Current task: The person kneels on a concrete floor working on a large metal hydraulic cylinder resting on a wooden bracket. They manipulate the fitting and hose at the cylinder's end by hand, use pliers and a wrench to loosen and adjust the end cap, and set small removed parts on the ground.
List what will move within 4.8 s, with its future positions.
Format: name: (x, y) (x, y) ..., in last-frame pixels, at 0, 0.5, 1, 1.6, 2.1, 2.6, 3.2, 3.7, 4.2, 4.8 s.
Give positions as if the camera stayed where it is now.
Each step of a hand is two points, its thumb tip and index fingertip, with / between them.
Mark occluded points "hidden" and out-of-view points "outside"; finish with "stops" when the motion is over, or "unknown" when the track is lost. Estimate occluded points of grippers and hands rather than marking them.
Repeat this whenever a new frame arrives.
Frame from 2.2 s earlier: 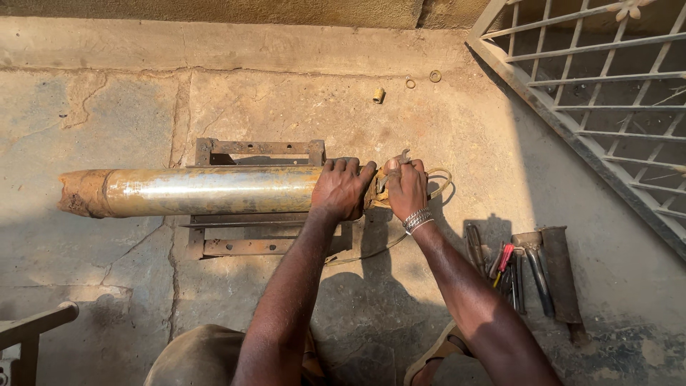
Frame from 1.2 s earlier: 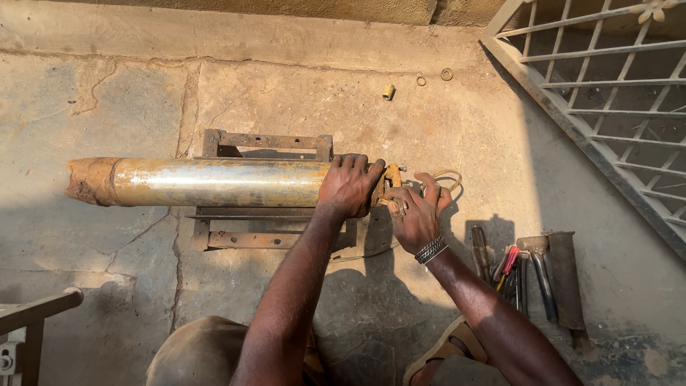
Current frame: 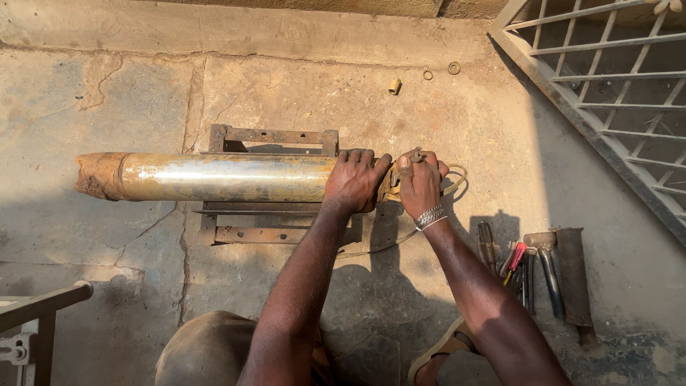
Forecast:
small open-ended wrench: (408, 165) (405, 186) (404, 196) (423, 163) (414, 158) (407, 156) (395, 197) (394, 215) (394, 202) (419, 169)
left hand: (368, 191)/(385, 155) (367, 193)/(383, 154) (374, 202)/(379, 153) (375, 204)/(379, 155) (376, 201)/(379, 155) stops
right hand: (399, 163)/(400, 170) (402, 171)/(401, 176) (403, 185)/(402, 185) (415, 160)/(408, 170) (414, 149)/(408, 163) (408, 159)/(403, 162) (397, 185)/(398, 182) (398, 204)/(392, 202) (391, 189)/(393, 191) (407, 165)/(403, 173)

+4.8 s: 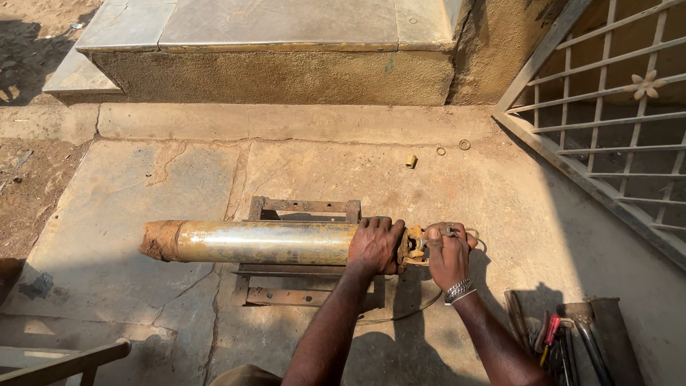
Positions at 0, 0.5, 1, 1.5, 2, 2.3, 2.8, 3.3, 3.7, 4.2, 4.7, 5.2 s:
small open-ended wrench: (437, 237) (425, 246) (418, 232) (428, 246) (433, 251) (428, 223) (426, 223) (428, 228) (428, 226) (432, 239) (426, 263) (433, 260)
right hand: (426, 234)/(423, 240) (417, 243)/(416, 251) (409, 230)/(413, 236) (418, 239)/(419, 242) (426, 235)/(425, 242) (423, 217)/(423, 230) (423, 221)/(425, 230) (422, 227)/(423, 235) (423, 226)/(425, 236) (422, 232)/(421, 240) (425, 251)/(425, 252) (427, 252)/(425, 254)

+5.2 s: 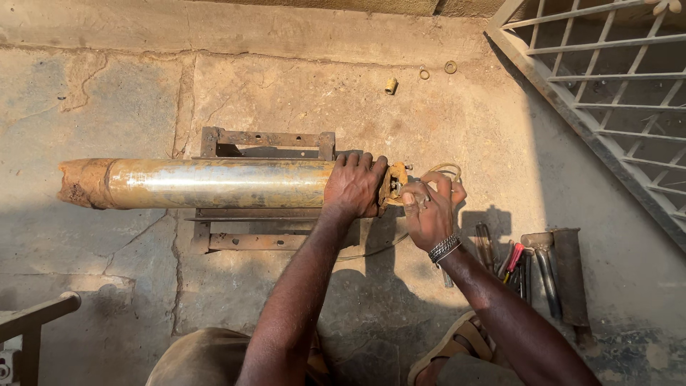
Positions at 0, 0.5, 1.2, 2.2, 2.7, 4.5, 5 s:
small open-ended wrench: (413, 196) (429, 173) (410, 191) (412, 185) (433, 172) hidden (438, 250)
right hand: (407, 189)/(404, 190) (417, 169)/(413, 176) (406, 177)/(402, 181) (406, 181)/(401, 183) (421, 166)/(417, 173) outside/(401, 364) (463, 257)/(446, 236)

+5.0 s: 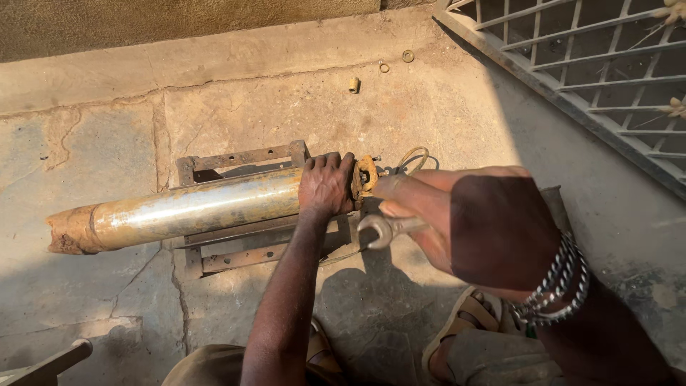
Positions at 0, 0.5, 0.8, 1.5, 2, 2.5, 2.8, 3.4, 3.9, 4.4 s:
small open-ended wrench: (399, 226) (365, 175) (368, 162) (370, 161) (368, 159) (374, 167) (377, 170) (377, 171) (392, 224) (369, 216)
left hand: (355, 196)/(347, 156) (353, 193)/(346, 150) (355, 193)/(348, 149) (353, 192)/(347, 147) (357, 197)/(346, 148) (360, 199)/(349, 155) (359, 197)/(348, 152) (356, 197)/(349, 153) (357, 185)/(358, 154) (357, 203)/(357, 171)
right hand: (423, 228)/(403, 212) (371, 181)/(365, 167) (369, 173)/(372, 163) (369, 172)/(373, 160) (370, 174)/(373, 162) (368, 178)/(370, 167) (373, 181)/(369, 169) (372, 183)/(370, 172) (399, 201)/(381, 200) (390, 197)/(370, 189)

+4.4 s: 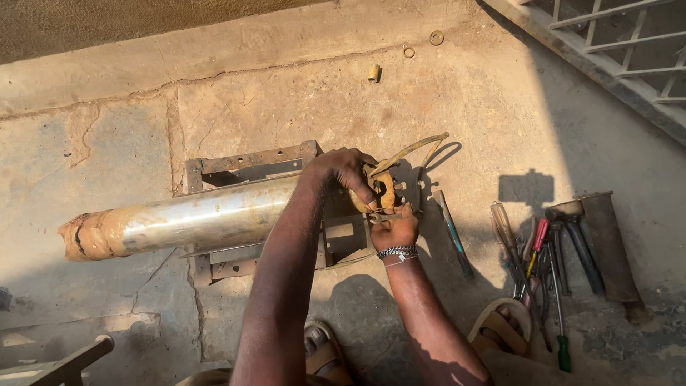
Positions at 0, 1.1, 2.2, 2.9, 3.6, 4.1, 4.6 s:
small open-ended wrench: (388, 217) (390, 152) (385, 166) (389, 174) (395, 191) (399, 195) (397, 207)
blue metal chisel: (452, 233) hidden (502, 196) (408, 105) (393, 179) (411, 127) (417, 190)
left hand: (373, 209)/(375, 170) (377, 196)/(374, 156) (382, 197)/(378, 165) (381, 210)/(379, 174) (383, 211)/(383, 177) (385, 204)/(386, 179) (386, 201)/(388, 176)
right hand: (411, 197)/(389, 188) (379, 157)/(396, 139) (508, 175)/(491, 174) (411, 123)/(399, 97) (416, 181)/(393, 156) (427, 155)/(414, 124) (434, 202)/(422, 177)

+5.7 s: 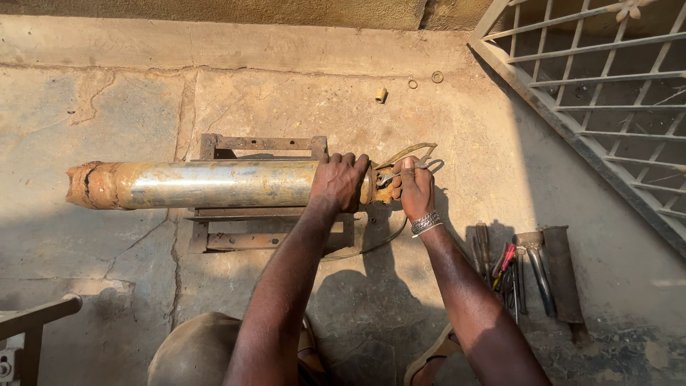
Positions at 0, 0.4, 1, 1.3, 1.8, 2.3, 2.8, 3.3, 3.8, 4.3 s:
small open-ended wrench: (404, 172) (391, 168) (405, 165) (392, 164) (395, 155) (403, 163) (407, 161) (394, 159) stops
right hand: (405, 161)/(396, 173) (386, 154)/(390, 165) (407, 152)/(401, 166) (384, 160)/(386, 167) (395, 140)/(393, 162) (403, 154)/(399, 168) (404, 156)/(397, 166) (391, 152)/(390, 166) (394, 150)/(392, 168) (397, 150)/(396, 165)

